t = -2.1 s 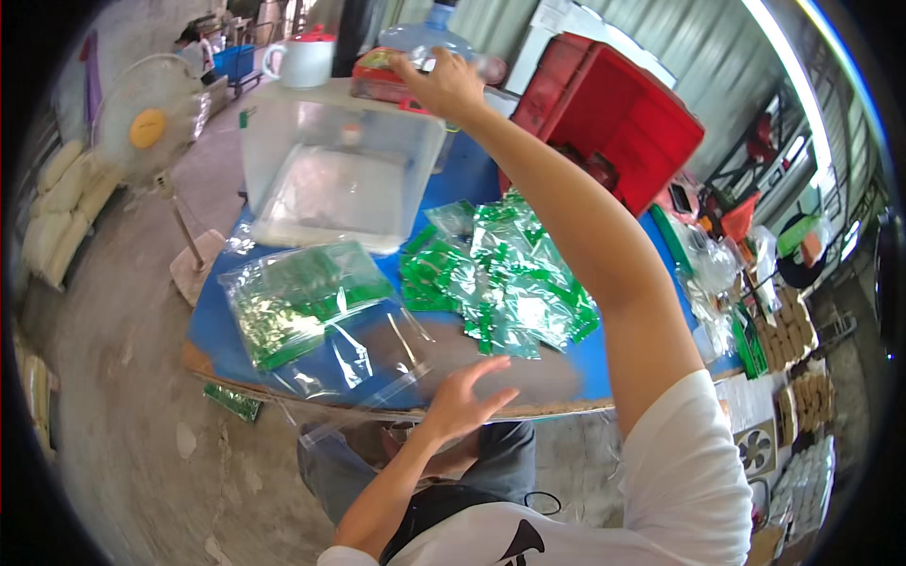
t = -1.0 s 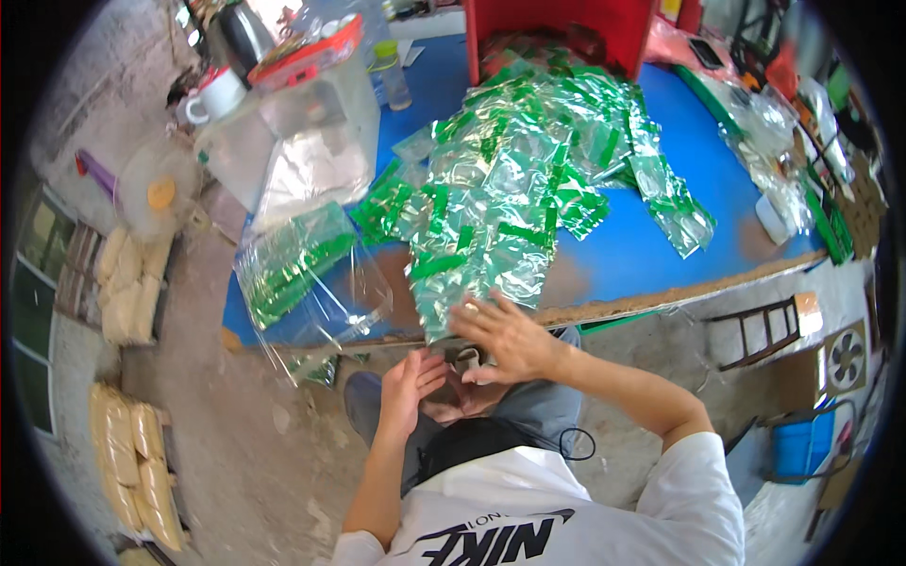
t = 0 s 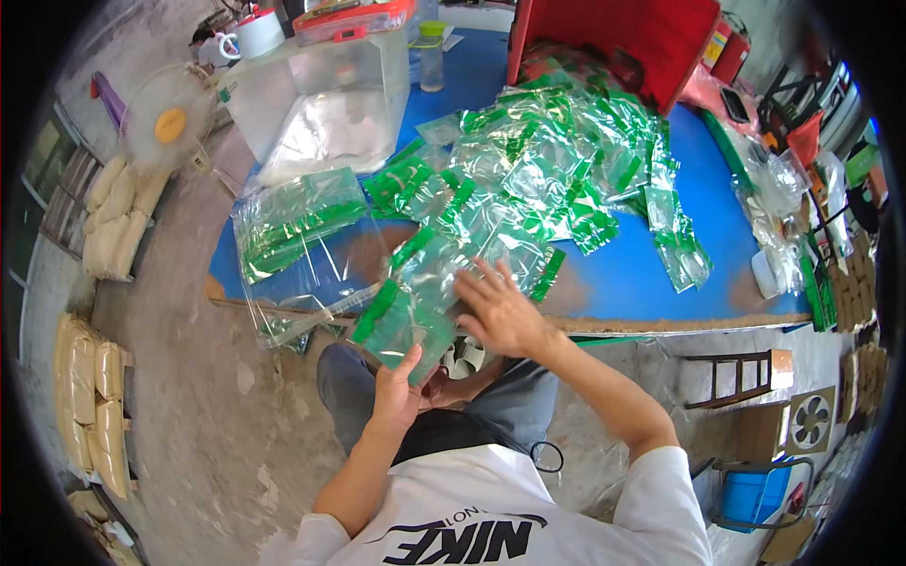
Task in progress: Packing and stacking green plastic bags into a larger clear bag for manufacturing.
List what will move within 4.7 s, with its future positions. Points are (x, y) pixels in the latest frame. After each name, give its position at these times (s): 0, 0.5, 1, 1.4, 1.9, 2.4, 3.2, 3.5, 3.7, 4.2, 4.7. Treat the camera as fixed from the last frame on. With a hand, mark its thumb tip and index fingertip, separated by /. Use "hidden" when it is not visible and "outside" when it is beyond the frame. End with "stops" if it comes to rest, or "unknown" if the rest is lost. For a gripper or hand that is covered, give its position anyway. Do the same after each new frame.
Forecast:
stack of small green bags: (403, 328) (426, 332) (433, 330) (423, 362) (404, 361) (403, 337) (398, 351) (411, 343) (415, 334) (410, 342) (389, 335)
small clear bag with green header: hidden hidden (538, 230) (539, 282) hidden hidden hidden hidden hidden hidden hidden
small clear bag with green header: hidden hidden (451, 270) (451, 270) (427, 281) hidden hidden hidden hidden hidden hidden
small clear bag with green header: hidden hidden hidden hidden hidden hidden hidden (481, 272) (487, 288) (465, 297) hidden
left hand: (417, 348)/(417, 336) (426, 356)/(426, 338) (442, 356)/(444, 341) (432, 388)/(439, 360) (408, 382)/(405, 359) (410, 363)/(409, 343) (406, 384)/(404, 355) (423, 366)/(418, 343) (427, 353)/(424, 333) (425, 370)/(423, 345) (404, 366)/(401, 345)
right hand: (471, 313)/(466, 281) (461, 324)/(463, 324) (501, 267)/(518, 229) (553, 312)/(558, 306) (450, 304)/(443, 279) (451, 266)/(450, 239) (450, 269)/(467, 232) (467, 327)/(444, 309) (483, 310)/(463, 288) (488, 324)/(466, 309) (450, 270)/(441, 242)

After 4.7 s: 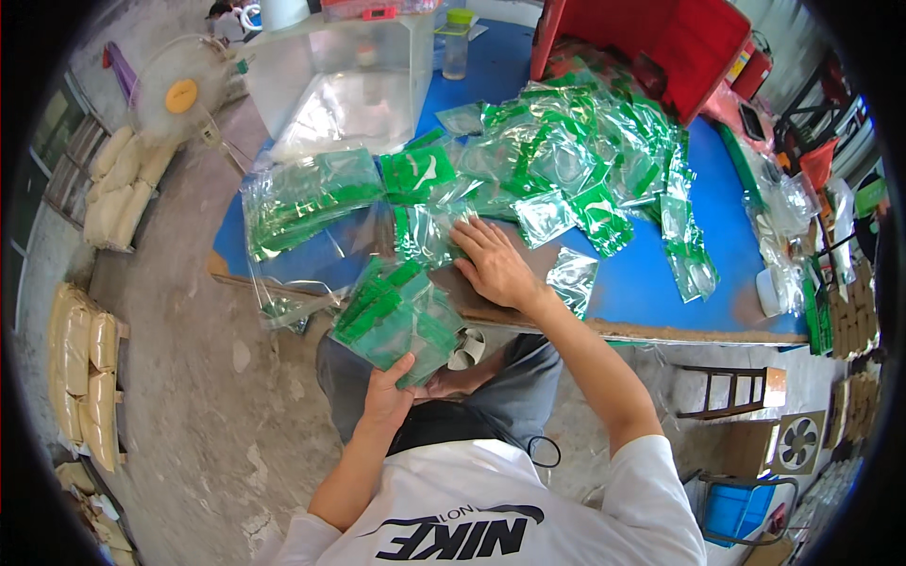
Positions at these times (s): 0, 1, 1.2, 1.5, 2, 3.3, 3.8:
stack of small green bags: (396, 323) (413, 326) (416, 320) (432, 333) (433, 339) (437, 331) (497, 390)
small clear bag with green header: (572, 280) (572, 280) (572, 280) (572, 280) (540, 294) hidden hidden
small clear bag with green header: (545, 218) (545, 218) (545, 218) (550, 227) (460, 274) hidden hidden
left hand: (410, 355)/(408, 333) (414, 353)/(420, 334) (416, 354)/(419, 332) (421, 358)/(428, 336) (426, 353)/(432, 334) (430, 361)/(431, 336) (456, 410)/(473, 382)
right hand: (464, 261)/(457, 232) (464, 311)/(456, 297) (519, 229)/(540, 220) (547, 252)/(544, 232) (499, 330)/(521, 296) (539, 316)/(563, 276) (490, 376)/(489, 368)

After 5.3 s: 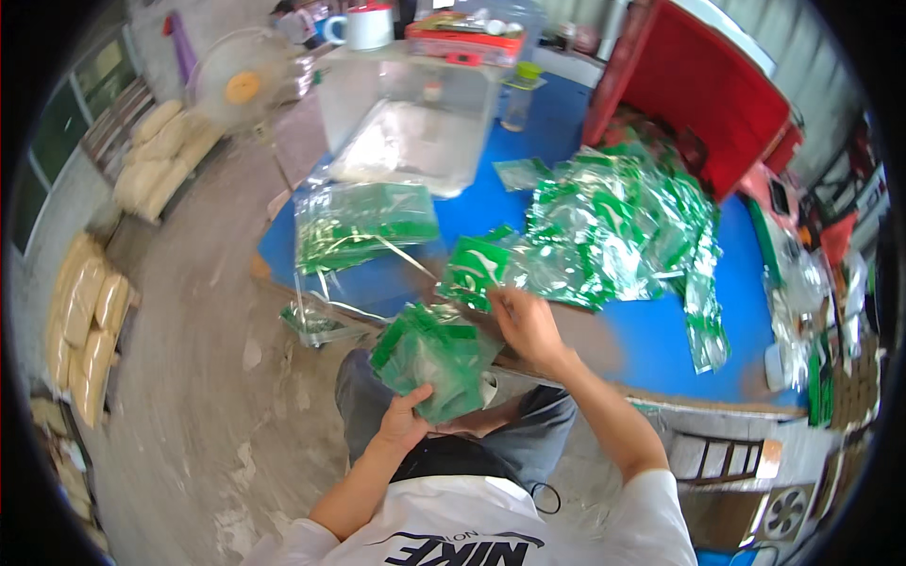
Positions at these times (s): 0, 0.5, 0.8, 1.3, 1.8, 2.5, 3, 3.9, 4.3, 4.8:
stack of small green bags: (430, 362) (441, 368) (446, 371) (437, 370) (416, 367) (446, 364) (447, 363) (438, 358) (444, 363) (514, 283)
small green bag with curved window: (474, 272) (482, 271) (492, 274) hidden hidden hidden hidden hidden hidden hidden
left hand: (428, 390)/(430, 366) (436, 391)/(444, 376) (439, 387)/(444, 369) (436, 399)/(440, 371) (405, 400)/(415, 373) (426, 399)/(437, 374) (425, 394)/(440, 373) (415, 399)/(434, 376) (429, 404)/(438, 376) (496, 335)/(494, 283)
right hand: (493, 312)/(492, 294) (490, 280)/(509, 249) (514, 277)/(526, 259) (506, 318)/(506, 297) (483, 365)/(473, 346) (531, 313)/(552, 285) (526, 316)/(537, 285) (505, 358)/(500, 338) (527, 284)/(549, 256) (525, 365)/(573, 267)

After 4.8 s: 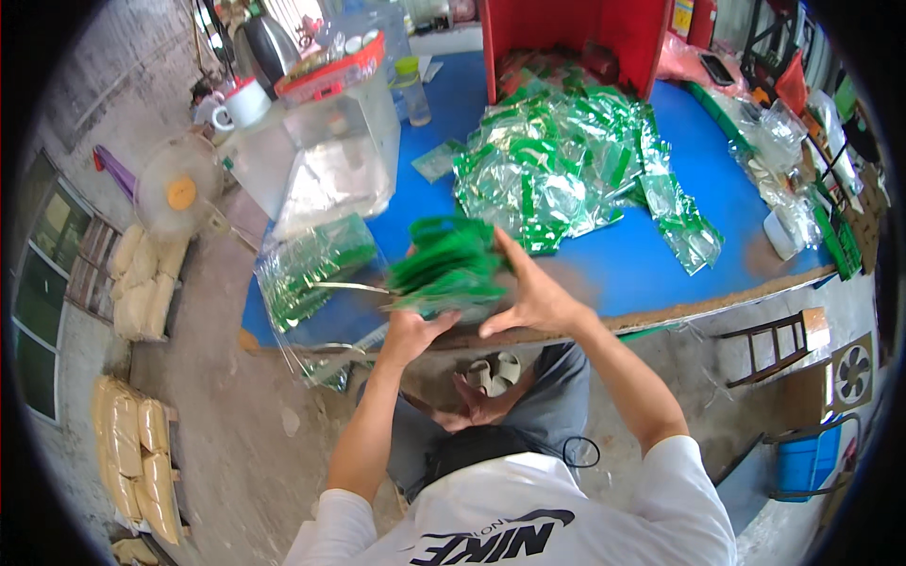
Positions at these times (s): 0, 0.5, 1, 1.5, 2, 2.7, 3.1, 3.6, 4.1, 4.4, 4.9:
stack of small green bags: (447, 266) (455, 289) (453, 280) (454, 281) (451, 266) (424, 279) (405, 289) (429, 292) (435, 283) (455, 285) (459, 289)
left hand: (456, 320)/(436, 273) (454, 342)/(447, 282) (463, 311)/(430, 252) (465, 320)/(421, 256) (464, 305)/(409, 248) (439, 311)/(433, 282) (373, 303)/(407, 278) (397, 310)/(428, 281) (429, 305)/(436, 280) (470, 317)/(391, 256) (473, 316)/(420, 250)
right hand: (485, 338)/(496, 228) (471, 327)/(481, 254) (465, 318)/(475, 252) (466, 326)/(475, 254) (461, 316)/(472, 247) (444, 319)/(466, 267) (475, 283)/(474, 295) (481, 267)/(486, 265) (471, 271)/(477, 249) (467, 335)/(475, 259) (469, 331)/(480, 258)

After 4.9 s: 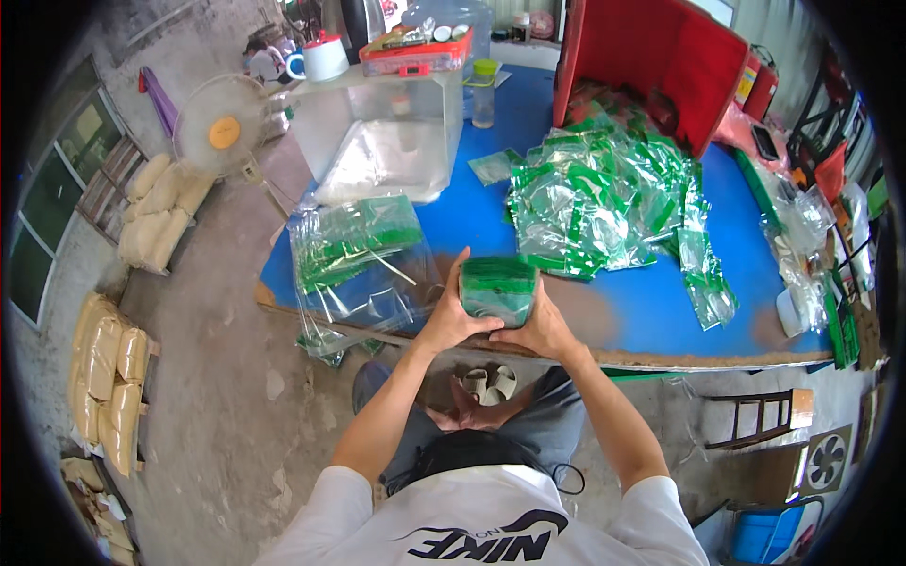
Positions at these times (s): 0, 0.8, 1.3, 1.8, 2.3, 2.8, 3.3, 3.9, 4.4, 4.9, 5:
large clear bag of green bags: (360, 255) (360, 255) (360, 255) (360, 255) (360, 255) (360, 251) (389, 246) (385, 278) (398, 278) (423, 279) (423, 280)
stack of small green bags: (497, 290) (497, 275) (489, 291) (464, 357) (488, 343) (537, 289) (444, 275) (407, 275) (414, 274) (432, 280) (429, 278)
left hand: (503, 318)/(467, 242) (505, 327)/(467, 238) (499, 338)/(495, 287) (451, 329)/(469, 291) (448, 345)/(398, 293) (348, 295)/(350, 272) (402, 266)/(400, 259) (334, 236)/(332, 226) (351, 254)/(360, 240) (393, 282)/(382, 237) (389, 281)/(383, 231)
right hand: (496, 333)/(524, 264) (496, 328)/(524, 260) (497, 339)/(521, 284) (509, 348)/(463, 369) (488, 370)/(519, 300) (533, 314)/(586, 275) (450, 265)/(468, 261) (415, 254)/(445, 257) (419, 254)/(467, 240) (421, 316)/(466, 260) (409, 317)/(446, 258)

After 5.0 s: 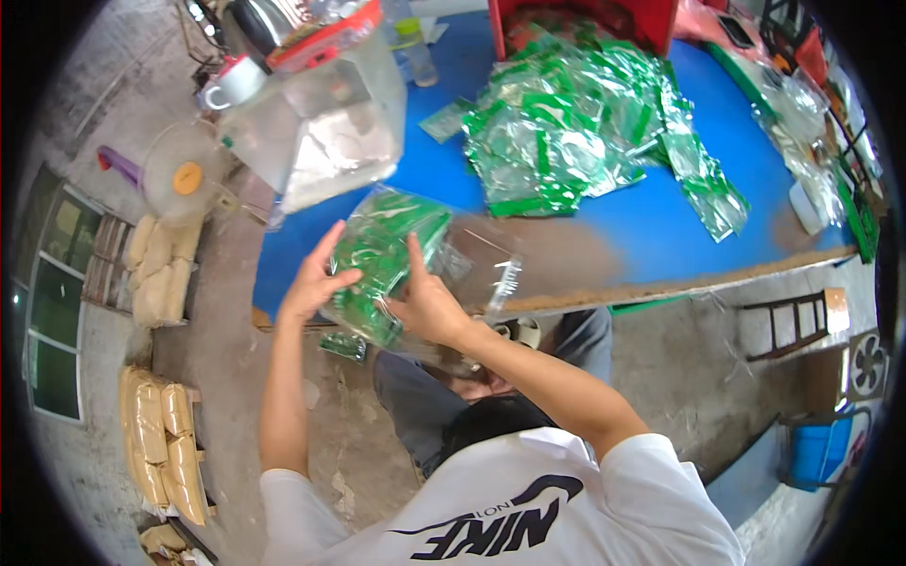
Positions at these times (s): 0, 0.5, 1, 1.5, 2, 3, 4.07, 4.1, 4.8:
large clear bag of green bags: (396, 262) (419, 248) (401, 263) (391, 268) (391, 269) (411, 267) (363, 220) stops
left hand: (361, 272)/(347, 224) (433, 284)/(432, 223) (419, 284)/(406, 218) (396, 393)/(378, 383) (387, 376)/(368, 366) (345, 325)/(346, 314) (233, 225)/(246, 218) (241, 229)/(254, 223) (247, 234)/(262, 233)
right hand: (392, 302)/(415, 232) (529, 178)/(525, 119) (531, 172)/(555, 135) (406, 393)/(391, 384) (409, 387)/(408, 380) (564, 282)/(556, 269) (433, 96)/(437, 102) (434, 109)/(439, 114) (428, 127)/(433, 133)

